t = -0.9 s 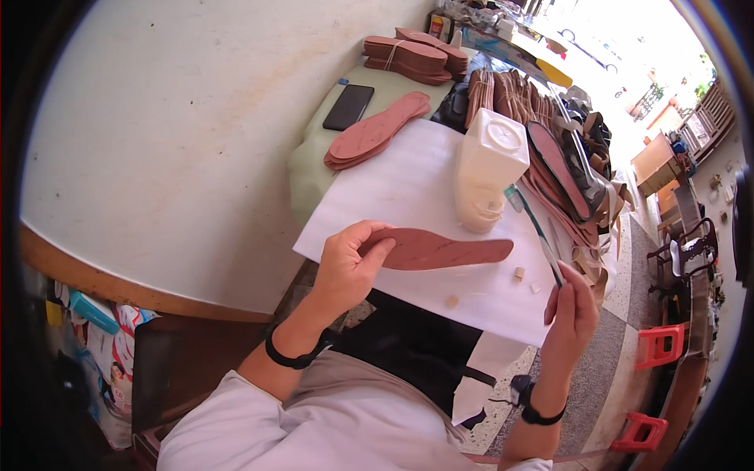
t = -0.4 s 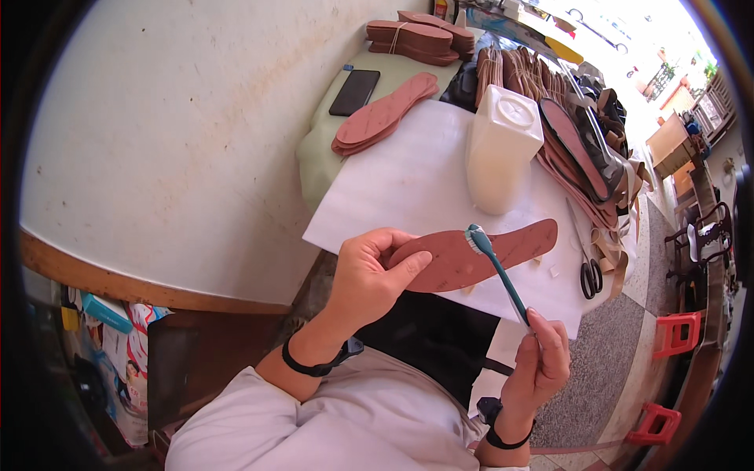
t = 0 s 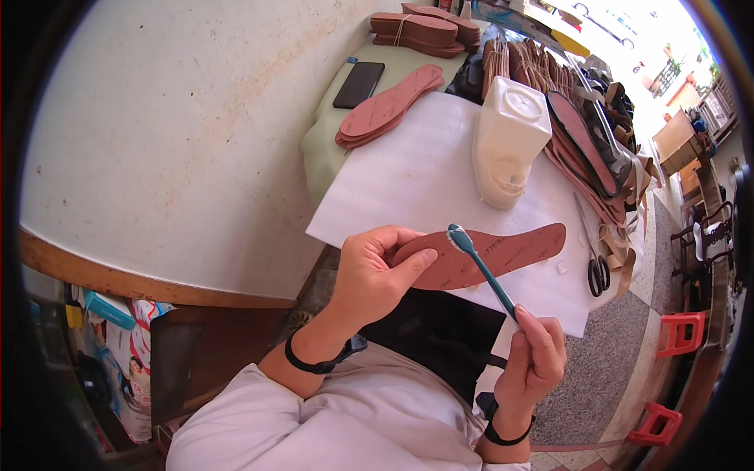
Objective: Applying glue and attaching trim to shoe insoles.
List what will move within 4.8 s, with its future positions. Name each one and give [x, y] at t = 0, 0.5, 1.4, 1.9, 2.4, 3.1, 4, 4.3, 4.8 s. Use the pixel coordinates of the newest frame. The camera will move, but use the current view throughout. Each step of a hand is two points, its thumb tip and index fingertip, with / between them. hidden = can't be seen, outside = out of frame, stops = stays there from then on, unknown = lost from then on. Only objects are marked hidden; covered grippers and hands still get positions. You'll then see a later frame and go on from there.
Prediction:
reddish-brown shoe insole: [477, 257] [474, 260] [462, 265] [456, 267] [460, 260] [463, 257] [469, 253] [476, 251] [483, 244]
teal toothbrush: [487, 273] [496, 270] [533, 279] [564, 278] [577, 278] [576, 284] [573, 291] [552, 295] [506, 307]
left hand: [431, 253]/[429, 242] [424, 258]/[423, 244] [401, 259]/[405, 242] [386, 255]/[390, 238] [375, 243]/[383, 230] [381, 240]/[391, 230] [390, 241]/[399, 233] [399, 247]/[402, 246] [410, 243]/[414, 240]
right hand: [520, 330]/[521, 308] [527, 328]/[528, 306] [554, 334]/[559, 313] [577, 330]/[584, 310] [582, 332]/[590, 314] [573, 342]/[580, 326] [565, 347]/[571, 332] [548, 351]/[554, 336] [517, 357]/[522, 344]

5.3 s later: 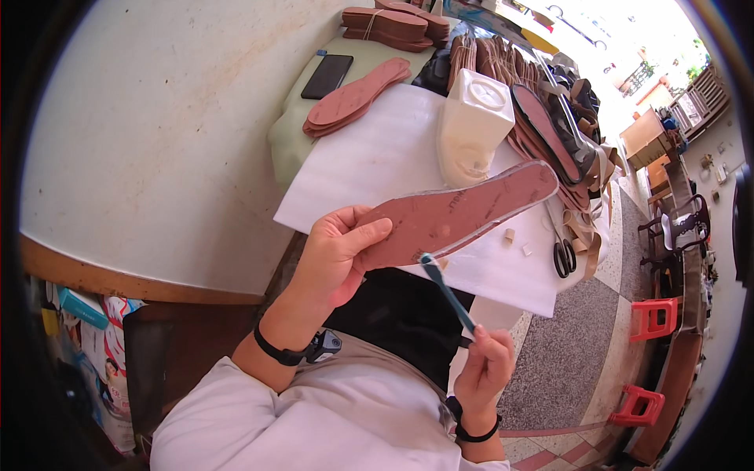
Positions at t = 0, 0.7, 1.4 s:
reddish-brown shoe insole: [454, 219] [438, 233] [271, 180]
teal toothbrush: [451, 297] [554, 277] [539, 275]
left hand: [382, 220]/[387, 218] [363, 223]/[367, 212] [258, 164]/[217, 121]
right hand: [477, 339]/[478, 328] [547, 331]/[551, 317] [539, 326]/[544, 311]

